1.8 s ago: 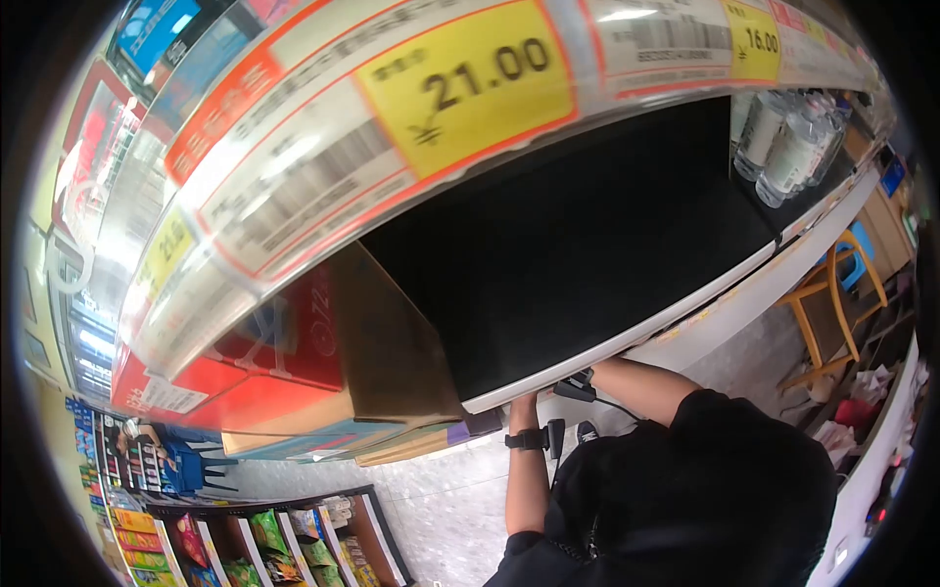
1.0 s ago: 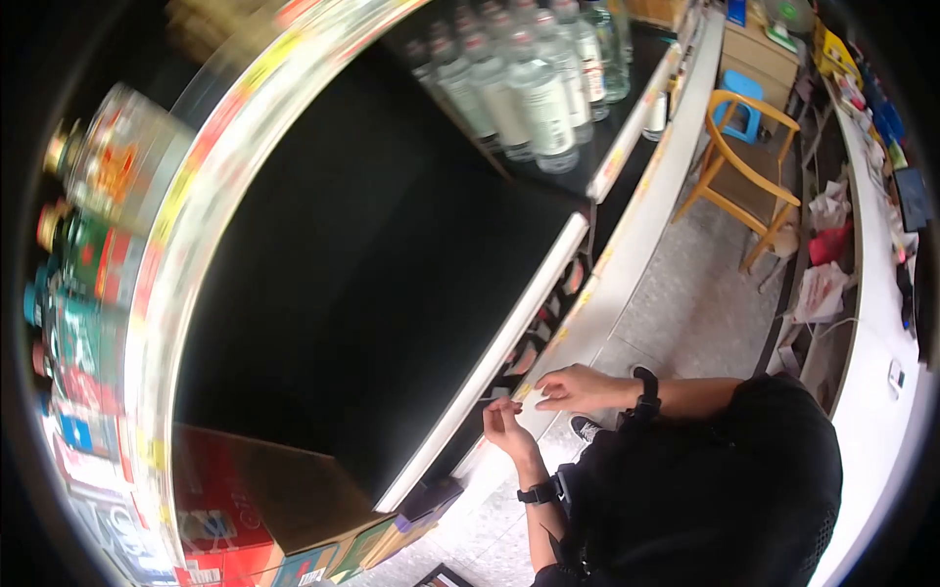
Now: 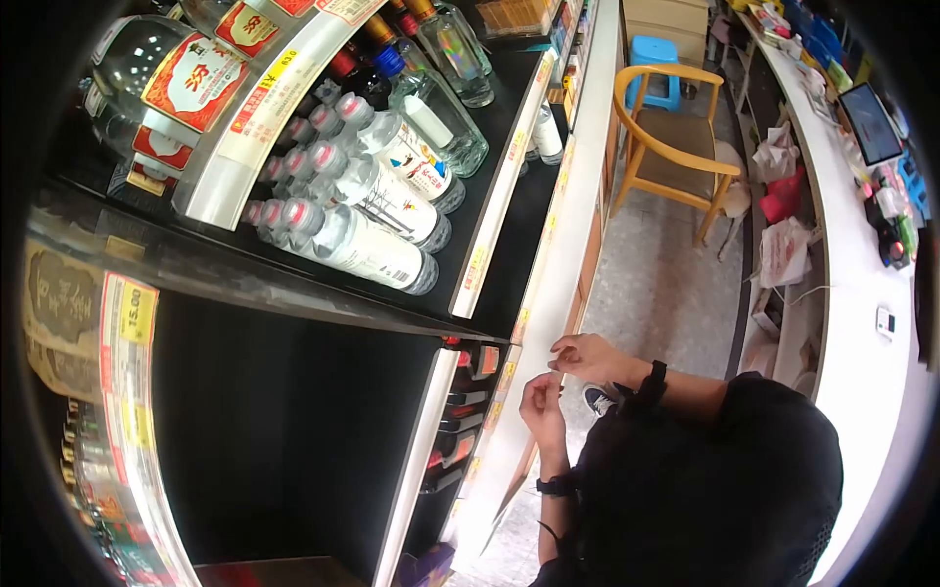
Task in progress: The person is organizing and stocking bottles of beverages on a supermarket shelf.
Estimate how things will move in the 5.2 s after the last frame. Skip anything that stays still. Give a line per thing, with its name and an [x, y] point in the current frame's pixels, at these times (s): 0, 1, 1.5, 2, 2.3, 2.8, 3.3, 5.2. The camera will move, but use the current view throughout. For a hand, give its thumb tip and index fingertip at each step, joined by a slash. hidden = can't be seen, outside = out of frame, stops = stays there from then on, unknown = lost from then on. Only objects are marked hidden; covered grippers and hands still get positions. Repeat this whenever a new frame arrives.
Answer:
clear pink-capped bottle with black-patterned white label: [548, 135] [548, 112] [553, 115] [563, 161] [560, 254] [565, 367] [595, 424] hidden
left hand: [555, 378]/[554, 376] [558, 210]/[556, 218] [556, 196]/[556, 205] [524, 230]/[527, 234] [532, 304]/[535, 298] [540, 385]/[542, 375] [566, 439]/[568, 431] [406, 501]/[404, 485]
right hand: [553, 366]/[558, 351] [543, 131]/[553, 101] [545, 131]/[553, 111] [567, 173]/[570, 150] [568, 269]/[564, 242] [576, 381]/[565, 343] [604, 444]/[582, 413] [411, 481]/[405, 459]

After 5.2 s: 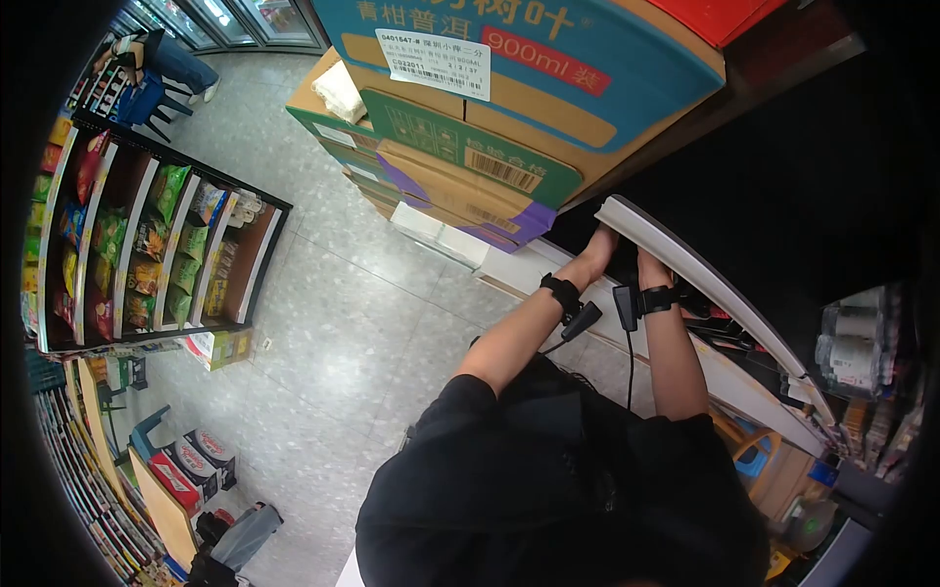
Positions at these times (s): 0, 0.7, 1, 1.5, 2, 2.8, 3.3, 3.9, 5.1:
clear pink-capped bottle with white label: hidden hidden hidden [810, 415] [810, 415] [817, 418] [821, 421] [809, 413] [741, 431]
left hand: [613, 212]/[630, 214] [636, 314]/[635, 327] [677, 386]/[667, 393] [691, 425]/[684, 427] [710, 398]/[704, 394] [770, 415]/[763, 413] [791, 410]/[782, 412] [795, 406]/[783, 411] [708, 400]/[691, 389]
right hand: [640, 229]/[651, 221] [663, 334]/[657, 317] [704, 413]/[700, 402] [697, 459]/[692, 452] [733, 443]/[730, 439] [814, 405]/[815, 404] [817, 412]/[823, 413] [800, 410]/[810, 408] [742, 437]/[746, 424]

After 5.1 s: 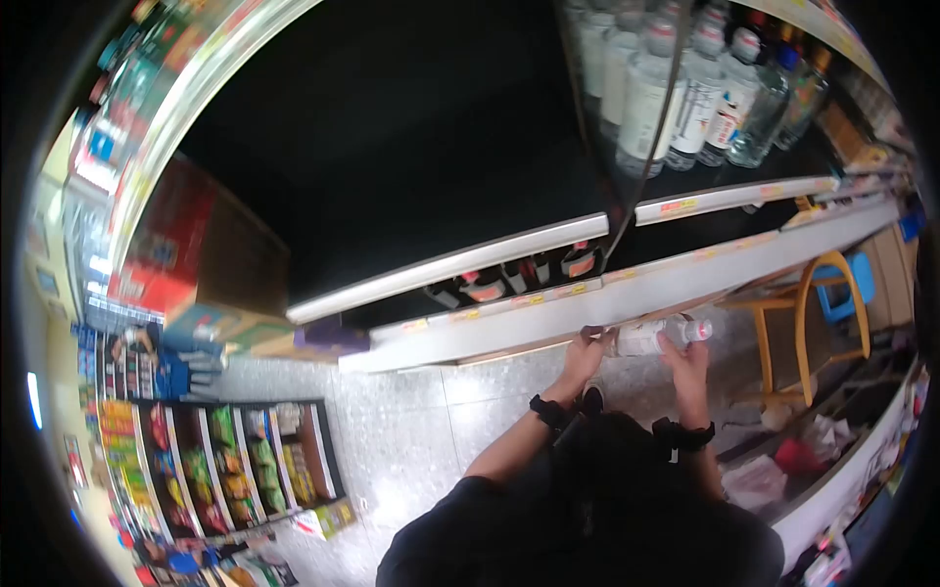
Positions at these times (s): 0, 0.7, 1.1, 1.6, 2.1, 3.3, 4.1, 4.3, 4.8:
clear pink-capped bottle with white label: [655, 336] [434, 342] [349, 315] hidden hidden [402, 284] hidden hidden hidden
left hand: [607, 333]/[598, 334] [428, 345]/[437, 340] [356, 318]/[381, 309] [354, 303]/[372, 293] [358, 302]/[372, 294] [605, 345]/[609, 346] [683, 288]/[680, 297] [712, 270]/[708, 279] [746, 240]/[741, 250]
right hand: [658, 342]/[669, 321] [435, 359]/[435, 319] [362, 321]/[363, 299] [372, 291]/[374, 273] [360, 293]/[367, 277] [666, 359]/[669, 353] [731, 284]/[732, 283] [763, 264]/[769, 255] [764, 207]/[767, 202]

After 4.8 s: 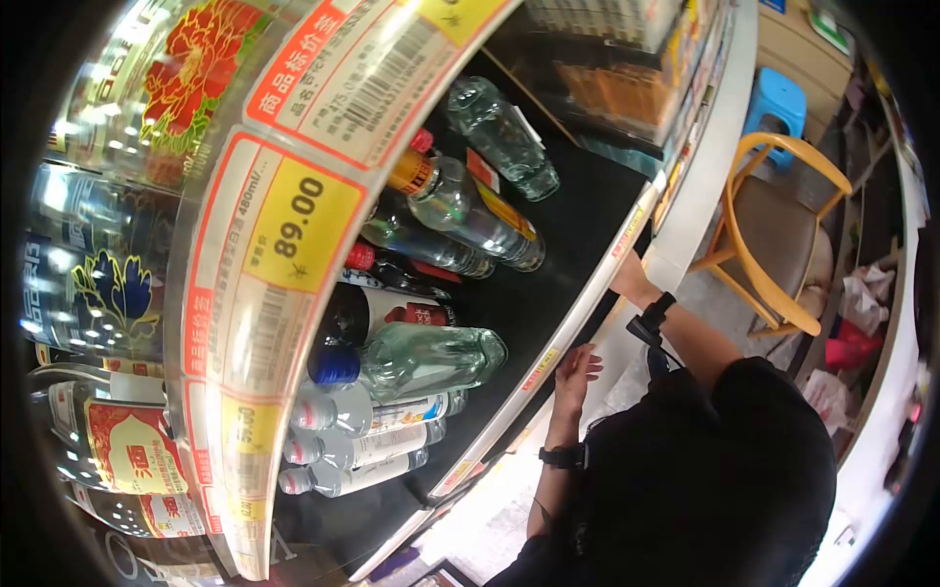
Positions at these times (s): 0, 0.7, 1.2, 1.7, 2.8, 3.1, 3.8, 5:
square glass liquor bottle with cream cap: hidden hidden hidden hidden hidden hidden [658, 284] [558, 516]
left hand: [585, 346]/[594, 346] [594, 342]/[602, 341] [627, 307]/[633, 306] [619, 270]/[618, 260] [623, 264]/[616, 259] [609, 265]/[606, 260] [610, 284]/[614, 279] [527, 507]/[550, 496]
right hand: [591, 265]/[593, 251] [606, 251]/[608, 242] [601, 215]/[594, 207] [601, 218]/[598, 213] [612, 223]/[617, 227] [626, 233]/[630, 230] [682, 273]/[679, 262] [560, 531]/[552, 519]

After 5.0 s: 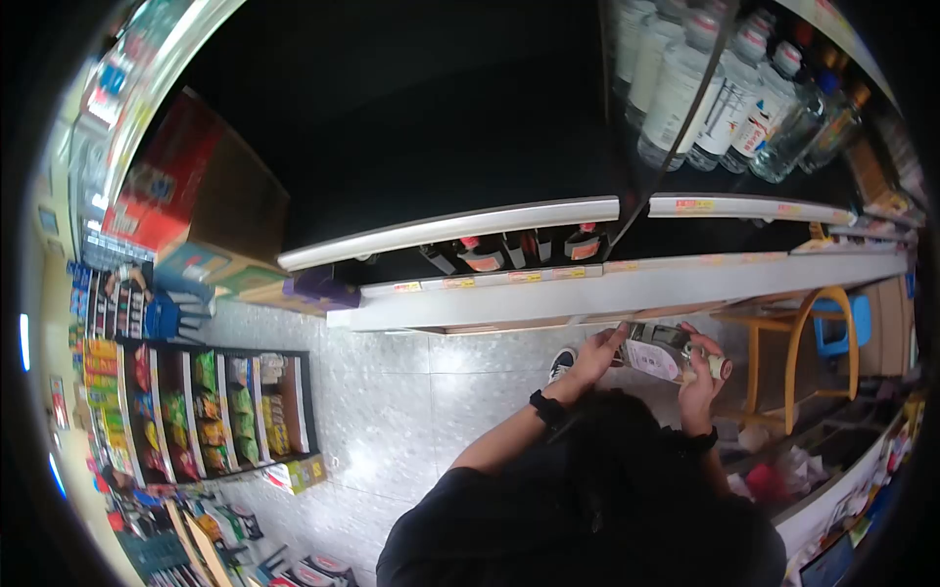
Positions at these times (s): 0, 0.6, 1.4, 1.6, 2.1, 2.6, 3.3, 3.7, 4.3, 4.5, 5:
square glass liquor bottle with cream cap: [664, 352] [607, 354] [413, 269] [408, 259] [405, 251] [402, 243] [397, 241] hidden hidden hidden hidden
left hand: [621, 326]/[626, 339] [548, 344]/[561, 351] [385, 277]/[398, 270] [386, 267]/[396, 261] [390, 266]/[392, 260] [397, 268]/[391, 249] [391, 254]/[386, 241] [435, 299]/[437, 287] [555, 338]/[561, 337] [606, 343]/[604, 341] [680, 310]/[677, 313]
right hand: [691, 358]/[693, 339] [623, 359]/[615, 342] [364, 279]/[361, 266] [360, 267]/[358, 256] [371, 234]/[385, 224] [373, 246]/[386, 226] [384, 236]/[389, 224] [408, 300]/[410, 284] [622, 360]/[624, 355] [650, 347]/[651, 345] [726, 298]/[741, 295]

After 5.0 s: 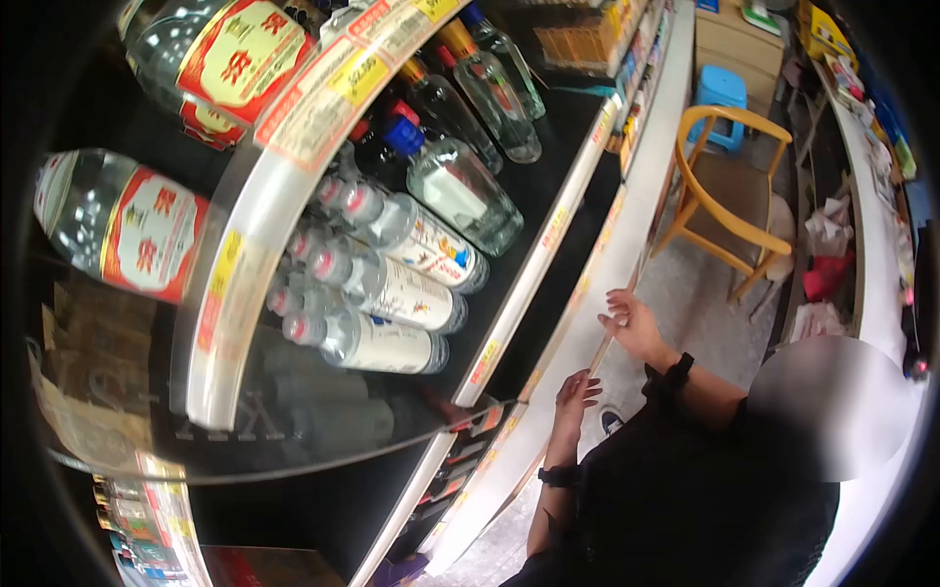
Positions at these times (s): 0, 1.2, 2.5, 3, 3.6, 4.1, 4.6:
clear pink-capped bottle with colorful label: hidden [613, 212] [584, 489] [450, 543] [416, 528] hidden hidden
left hand: [583, 375]/[589, 370] [586, 276]/[589, 274] [552, 500]/[562, 487] [439, 553]/[448, 534] [402, 538]/[417, 518] [401, 535]/[412, 516] [397, 530]/[401, 514]
right hand: [602, 320]/[610, 297] [614, 224]/[619, 193] [579, 524]/[574, 491] [443, 571]/[426, 551] [394, 549]/[397, 533] [403, 547]/[399, 531] [404, 539]/[400, 528]

